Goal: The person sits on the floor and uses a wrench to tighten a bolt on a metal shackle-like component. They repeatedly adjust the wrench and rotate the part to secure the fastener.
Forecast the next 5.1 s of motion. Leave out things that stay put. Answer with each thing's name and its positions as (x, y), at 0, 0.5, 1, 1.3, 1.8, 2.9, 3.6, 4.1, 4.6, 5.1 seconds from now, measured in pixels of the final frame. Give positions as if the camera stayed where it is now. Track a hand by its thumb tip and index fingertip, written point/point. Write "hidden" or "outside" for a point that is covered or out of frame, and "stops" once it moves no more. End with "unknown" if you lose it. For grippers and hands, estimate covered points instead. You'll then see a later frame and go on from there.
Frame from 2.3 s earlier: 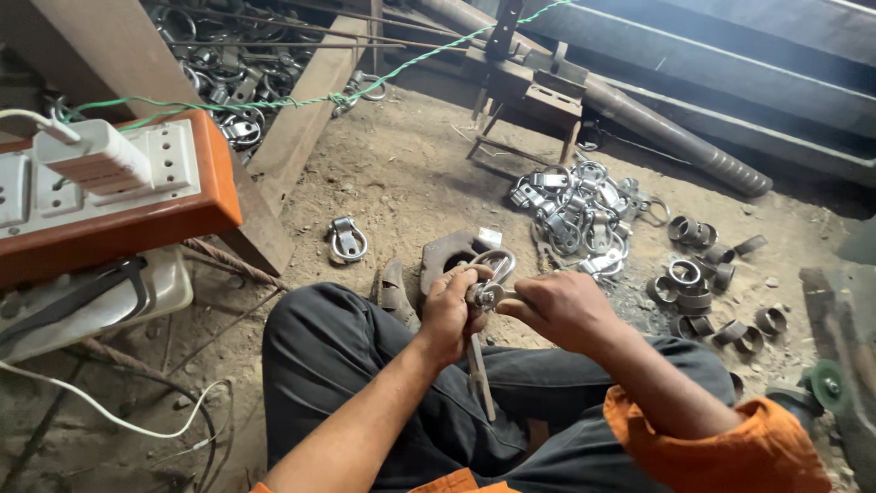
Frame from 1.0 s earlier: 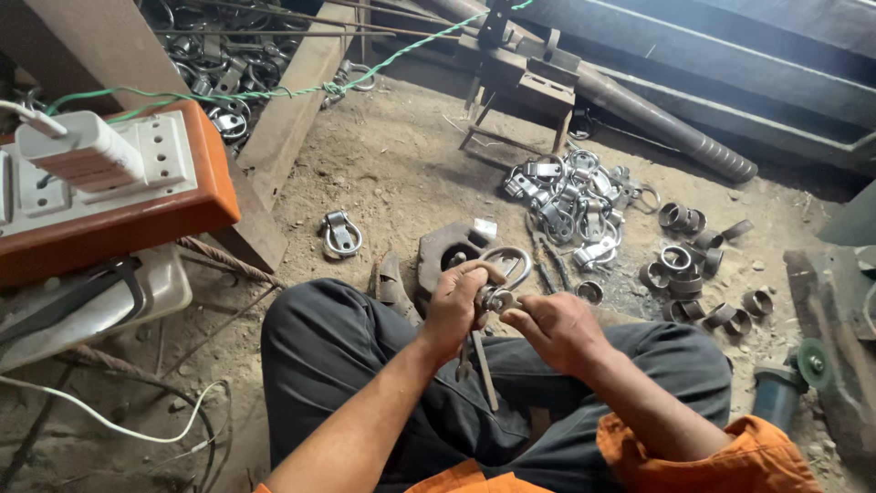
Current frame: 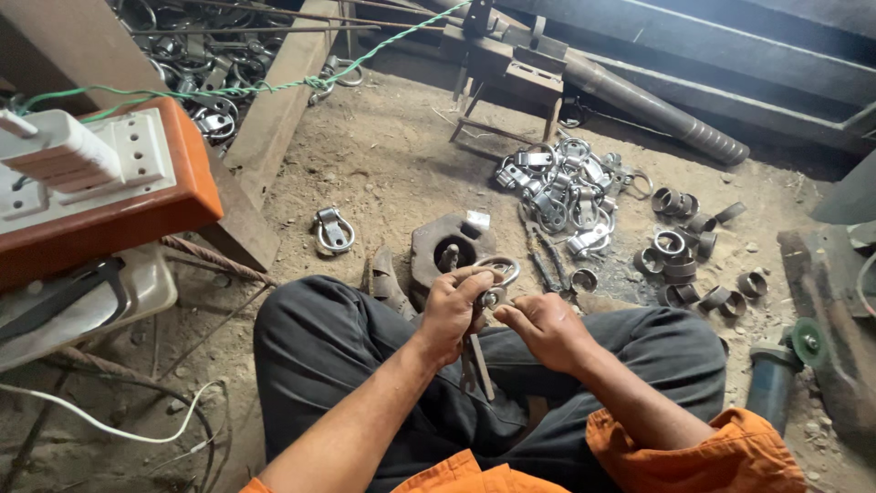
shiny metal ring shackle with bolt: (494, 281) (487, 280) (481, 273) (474, 267) (503, 279) (458, 255) (456, 253) (456, 254) (470, 255) (461, 261)
dark rusty wrench: (506, 303) (499, 304) (490, 304) (489, 302) (530, 279) hidden hidden hidden hidden hidden
silver open-ended wrench: (467, 363) (468, 358) (469, 355) (461, 352) hidden (469, 329) (498, 325) (479, 320) (480, 323) (471, 325)
left hand: (486, 275)/(499, 279) (474, 267)/(495, 269) (463, 264)/(482, 264) (463, 267)/(480, 267) (513, 298)/(477, 231) (461, 261)/(459, 256) (453, 259)/(453, 249) (452, 259)/(450, 250) (457, 255)/(464, 251) (448, 256)/(449, 248)
right hand: (497, 310)/(525, 329) (491, 306)/(512, 323) (485, 301)/(479, 329) (489, 308)/(495, 323) (515, 286)/(507, 285) (470, 332)/(462, 343) (497, 304)/(475, 309) (482, 317)/(468, 319) (478, 313)/(468, 324) (472, 327)/(462, 323)

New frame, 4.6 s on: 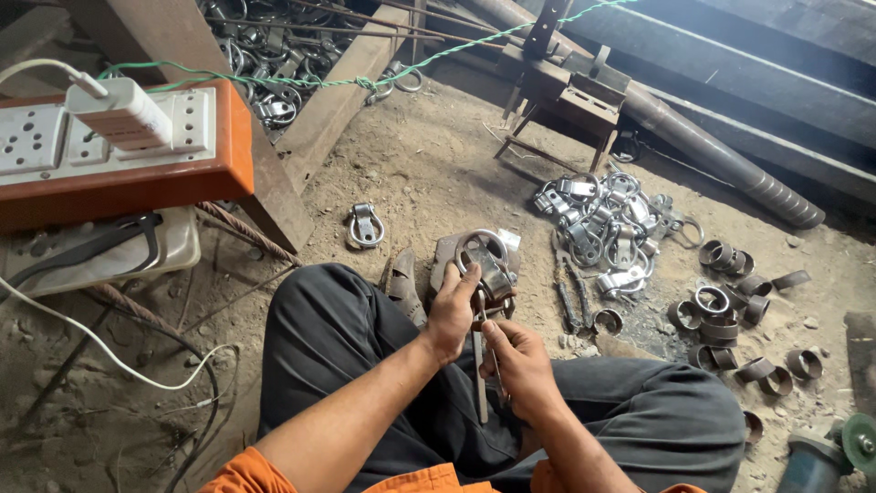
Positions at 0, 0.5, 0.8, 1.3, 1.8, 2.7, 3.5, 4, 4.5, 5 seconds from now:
shiny metal ring shackle with bolt: (487, 266) (480, 271) (461, 274) (458, 277) (460, 277) (465, 279) (483, 281) (502, 292) (501, 336) (493, 337)
dark rusty wrench: hidden hidden hidden hidden hidden hidden hidden (566, 308) (584, 311) (578, 308)
silver open-ended wrench: (487, 336) (478, 335) (468, 340) (464, 344) (465, 343) (469, 331) (480, 335) (525, 319) (553, 333) (546, 333)
left hand: (474, 264)/(483, 261) (467, 264)/(471, 257) (454, 259)/(454, 257) (442, 255)/(454, 254) (430, 245)/(473, 258) (438, 245)/(473, 254) (465, 258)/(469, 249) (477, 276)/(514, 262) (492, 338)/(530, 307) (506, 317)/(533, 313)
right hand: (487, 325)/(475, 334) (478, 337)/(470, 332) (469, 347)/(465, 340) (465, 349)/(458, 343) (466, 350)/(461, 342) (479, 344)/(471, 341) (482, 342)/(488, 333) (519, 325)/(531, 314) (534, 331)/(548, 320) (531, 335)/(548, 324)

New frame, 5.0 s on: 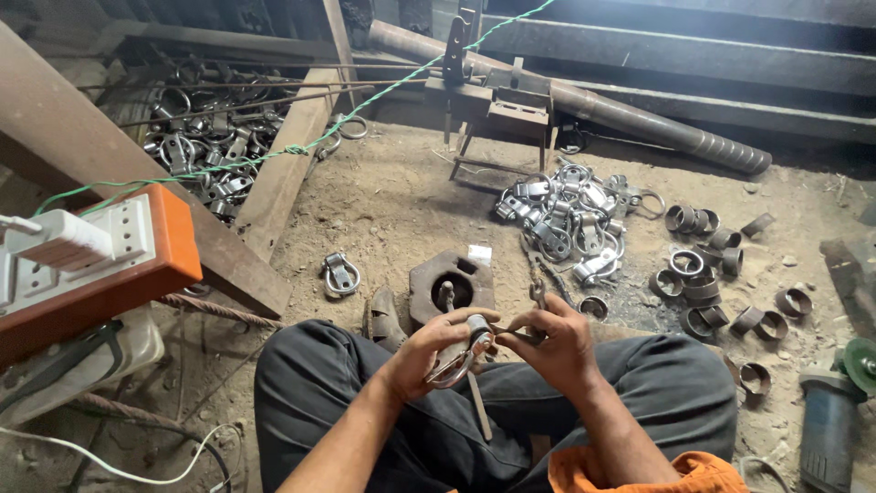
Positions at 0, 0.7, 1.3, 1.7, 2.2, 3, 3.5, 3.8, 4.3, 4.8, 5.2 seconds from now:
shiny metal ring shackle with bolt: (461, 351) (469, 348) (468, 372) (468, 379) (449, 350) (453, 353) (454, 353) (457, 362) (461, 364) (456, 360) (458, 368)
dark rusty wrench: (538, 301) (540, 297) (535, 306) (531, 309) (521, 322) (495, 335) (493, 341) (496, 358) (494, 373) (524, 358) (504, 347)
silver open-ended wrench: (515, 333) (515, 337) (515, 344) (512, 349) (477, 301) (493, 311) (483, 302) (491, 310) (502, 322) (496, 314) (501, 325)
left hand: (467, 329)/(496, 317) (482, 347)/(497, 322) (470, 317)/(495, 341) (481, 322)/(493, 347) (438, 296)/(453, 318) (451, 299)/(464, 320) (444, 299)/(458, 319) (451, 305)/(463, 324) (457, 309)/(470, 330) (455, 305)/(467, 327) (460, 311)/(471, 333)
right hand: (502, 339)/(514, 324) (502, 342)/(518, 329) (502, 348)/(516, 336) (497, 355)/(511, 337) (509, 338)/(515, 293) (485, 344)/(472, 319) (477, 354)/(481, 335) (483, 362)/(493, 375) (485, 364)/(492, 389) (515, 367)/(510, 360) (499, 349)/(522, 375)

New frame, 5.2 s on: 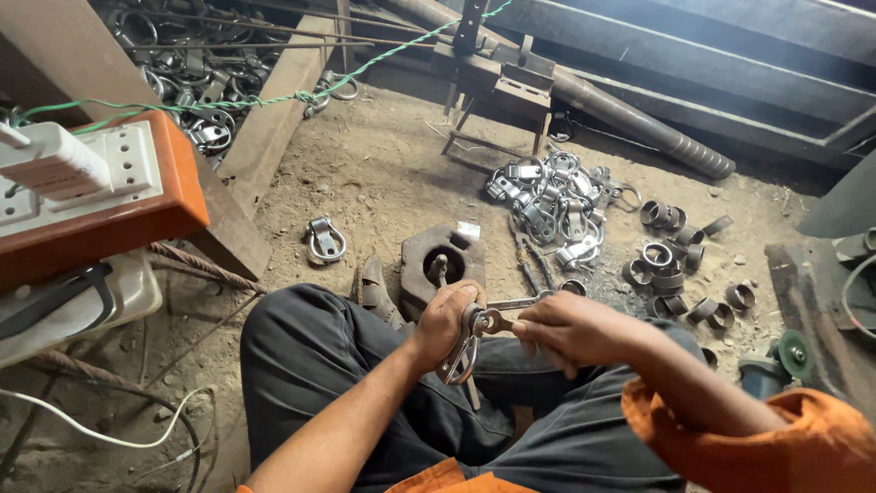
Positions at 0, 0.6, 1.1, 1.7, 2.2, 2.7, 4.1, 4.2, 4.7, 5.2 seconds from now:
shiny metal ring shackle with bolt: (467, 344) (460, 325) (468, 321) (472, 334) (469, 330) (470, 331) (468, 346) (468, 347) (474, 344) (465, 332)
dark rusty wrench: (520, 326) (497, 308) (493, 328) (529, 313) (511, 311) (512, 320) (503, 345) (504, 345) (510, 348) (496, 348)
silver open-ended wrench: (513, 304) (508, 286) (510, 288) (518, 304) (508, 302) (520, 310) hidden hidden hidden (477, 372)
left hand: (472, 287)/(482, 310) (458, 272)/(470, 296) (456, 272)/(470, 290) (479, 281)/(483, 304) (474, 281)/(482, 301) (473, 280)/(484, 302) (468, 295)/(478, 310) (467, 295)/(476, 312) (466, 297)/(482, 315) (455, 281)/(474, 295)
right hand: (516, 327)/(535, 354) (489, 305)/(513, 329) (491, 319)/(497, 353) (524, 314)/(554, 328) (505, 309)/(529, 324) (504, 319)/(527, 334) (490, 341)/(479, 338) (491, 341)/(480, 337) (495, 339)/(502, 342) (489, 358)/(489, 342)

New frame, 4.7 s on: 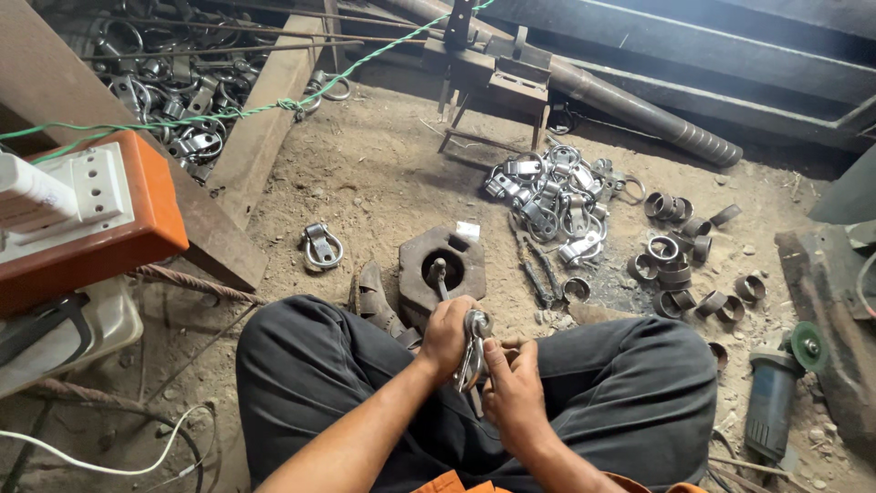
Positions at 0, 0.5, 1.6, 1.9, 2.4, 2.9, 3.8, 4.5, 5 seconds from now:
shiny metal ring shackle with bolt: (472, 348) (462, 336) (439, 294) (448, 296) (471, 298) (472, 296) (481, 305) (480, 297) (488, 299)
dark rusty wrench: (509, 352) (494, 352) (528, 333) (509, 336) (493, 339) (485, 345) (491, 354) stops
silver open-ended wrench: hidden (475, 378) (511, 336) (486, 334) (471, 346) (469, 346) (471, 358) (466, 364) (463, 359)
left hand: (463, 300)/(480, 317) (451, 284)/(470, 298) (377, 258)/(416, 249) (409, 262)/(443, 256) (438, 271)/(459, 260) (471, 279)/(463, 262) (492, 297)/(482, 272) (487, 302)/(468, 266) (473, 284)/(479, 273)
right hand: (493, 343)/(501, 345) (486, 364)/(487, 346) (526, 350)/(521, 347) (505, 354)/(500, 352) (489, 351)/(480, 351) (478, 355)/(471, 362) (471, 370)/(474, 361) stops

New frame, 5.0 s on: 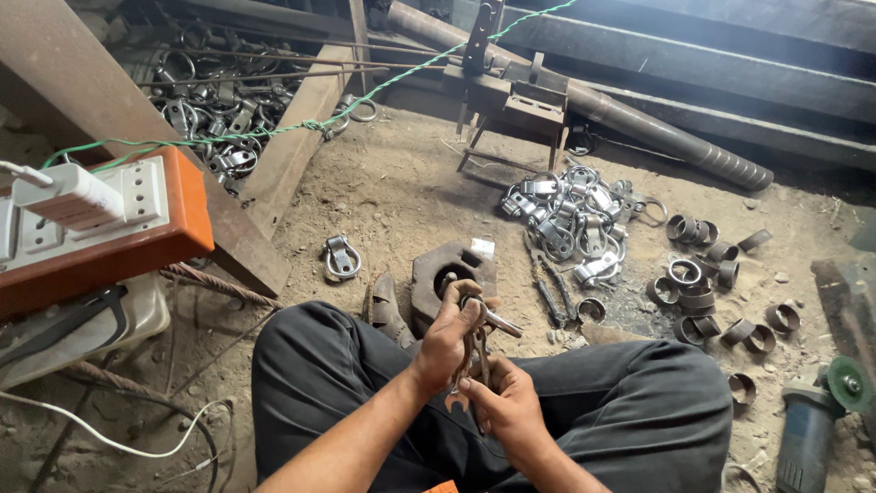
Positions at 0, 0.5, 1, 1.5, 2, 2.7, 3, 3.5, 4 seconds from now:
shiny metal ring shackle with bolt: (487, 315) (471, 319) (442, 332) (460, 346) (479, 345) (467, 355) (466, 358) (460, 346) (451, 330)
dark rusty wrench: (485, 370) (494, 361) (503, 371) (506, 363) (522, 340) (496, 352) (500, 342) (478, 353) (467, 353)
silver open-ended wrench: (461, 373) (454, 350) (413, 316) (432, 324) (469, 367) (424, 319) (421, 321) (431, 343) (444, 371)
left hand: (472, 300)/(479, 290) (434, 283)/(456, 284) (396, 274)/(421, 301) (422, 275)/(444, 321) (460, 287)/(475, 305) (462, 294)/(481, 325) (466, 298)/(481, 328) (446, 287)/(466, 314) (433, 282)/(450, 300)
right hand: (464, 381)/(469, 378) (495, 365)/(491, 384) (487, 378)/(492, 396) (482, 373)/(492, 377) (500, 352)/(494, 358) (493, 359)/(492, 348) (493, 349)/(501, 340) (478, 352)/(480, 374) (474, 352)/(466, 382)

